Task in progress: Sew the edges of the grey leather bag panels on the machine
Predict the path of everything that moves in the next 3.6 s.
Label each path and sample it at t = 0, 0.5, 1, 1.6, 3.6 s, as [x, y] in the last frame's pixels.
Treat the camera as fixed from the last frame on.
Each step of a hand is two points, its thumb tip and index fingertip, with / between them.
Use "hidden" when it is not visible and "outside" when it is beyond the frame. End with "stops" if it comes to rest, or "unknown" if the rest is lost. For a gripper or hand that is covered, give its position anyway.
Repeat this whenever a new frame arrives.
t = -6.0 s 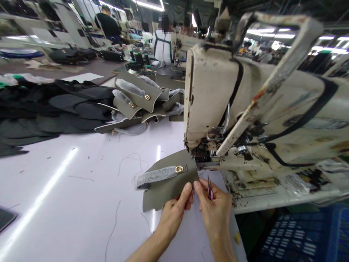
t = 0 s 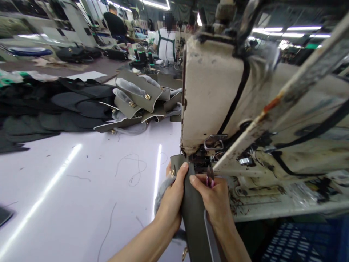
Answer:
grey leather bag panel with wrapped handle: [193, 211] [194, 211] [187, 207] [184, 204] [188, 188]
pink-handled thread snips: [209, 179] [210, 178] [210, 179] [215, 185] [214, 175]
left hand: [186, 165]/[185, 164] [190, 169]/[192, 168] [175, 193]/[173, 179] [187, 192]/[181, 177] [190, 160]/[188, 162]
right hand: [191, 176]/[190, 187] [191, 173]/[189, 183] [191, 177]/[185, 177] [196, 184]/[194, 187] [197, 166]/[194, 171]

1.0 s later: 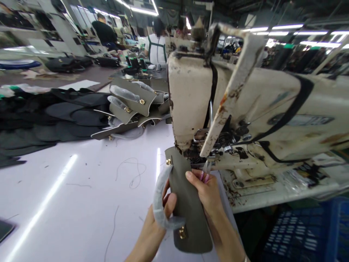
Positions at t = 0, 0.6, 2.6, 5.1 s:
grey leather bag panel with wrapped handle: [187, 200] [184, 199] [186, 183] [166, 175]
pink-handled thread snips: [206, 172] [211, 178] [209, 169] [197, 171]
left hand: [174, 188]/[172, 177] [185, 187]/[179, 174] [186, 157]/[185, 159] [180, 155]/[180, 156]
right hand: [188, 172]/[183, 173] [193, 179]/[192, 182] [193, 162]/[191, 168] [183, 166]/[180, 179]

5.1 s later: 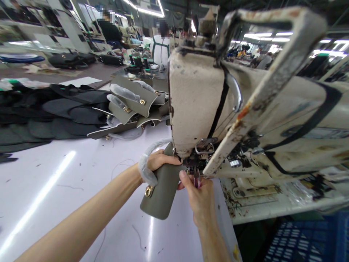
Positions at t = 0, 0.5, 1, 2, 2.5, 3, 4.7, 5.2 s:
grey leather bag panel with wrapped handle: [164, 182] [174, 182] [174, 177] [174, 176] [179, 181] [178, 178] [175, 161] [173, 152]
pink-handled thread snips: [197, 180] [204, 182] [204, 179] [204, 191] [216, 176] [217, 177] [206, 187] [205, 184]
left hand: [180, 161]/[179, 162] [185, 166]/[184, 162] [184, 162]/[184, 158] [182, 164]/[182, 161] [187, 170]/[172, 163] [189, 167]/[170, 157] [184, 156]/[183, 145] [177, 145]/[178, 147]
right hand: [182, 173]/[179, 187] [184, 177]/[183, 183] [186, 174]/[183, 176] [191, 182]/[189, 196] [202, 174]/[214, 190] [199, 173]/[203, 185] [191, 181]/[199, 196] [188, 176]/[184, 185]

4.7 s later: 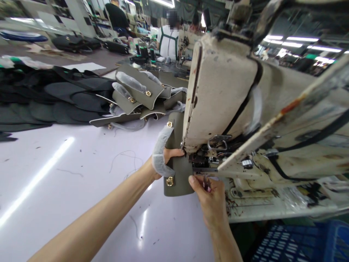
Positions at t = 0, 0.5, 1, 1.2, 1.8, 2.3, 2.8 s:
grey leather bag panel with wrapped handle: [178, 156] [176, 147] [173, 139] [171, 140] [162, 144] [152, 178] [150, 185]
pink-handled thread snips: [207, 185] [205, 182] [194, 182] [187, 179] [190, 178] [203, 185] [204, 185]
left hand: [187, 152]/[187, 141] [181, 140]/[181, 142] [182, 135]/[182, 132] [181, 134]/[180, 135] [171, 142]/[170, 140] [159, 178]/[157, 172] [164, 197]/[165, 173]
right hand: [192, 177]/[199, 194] [190, 172]/[184, 181] [183, 167]/[177, 174] [180, 165]/[172, 179] [184, 166]/[175, 180] [189, 175]/[192, 194] [190, 175]/[196, 194]

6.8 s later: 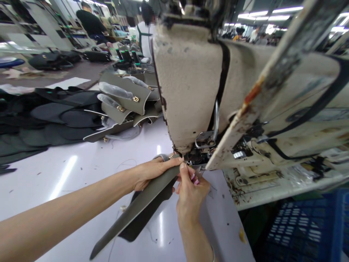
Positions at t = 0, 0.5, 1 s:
grey leather bag panel with wrapped handle: [145, 204] [184, 211] [195, 208]
pink-handled thread snips: [195, 178] [207, 178] [210, 173]
left hand: [186, 159]/[183, 174] [186, 164]/[187, 167] [187, 163]/[185, 160]
right hand: [184, 164]/[177, 173] [189, 167]/[185, 172] [189, 167]/[188, 170]

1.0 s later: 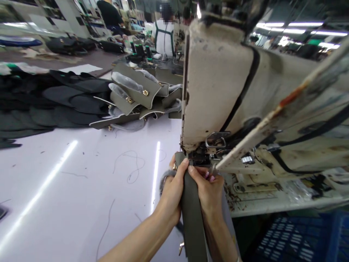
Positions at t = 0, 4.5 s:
pink-handled thread snips: [210, 175] outside
right hand: [190, 167]/[188, 169] [173, 261]/[174, 239]

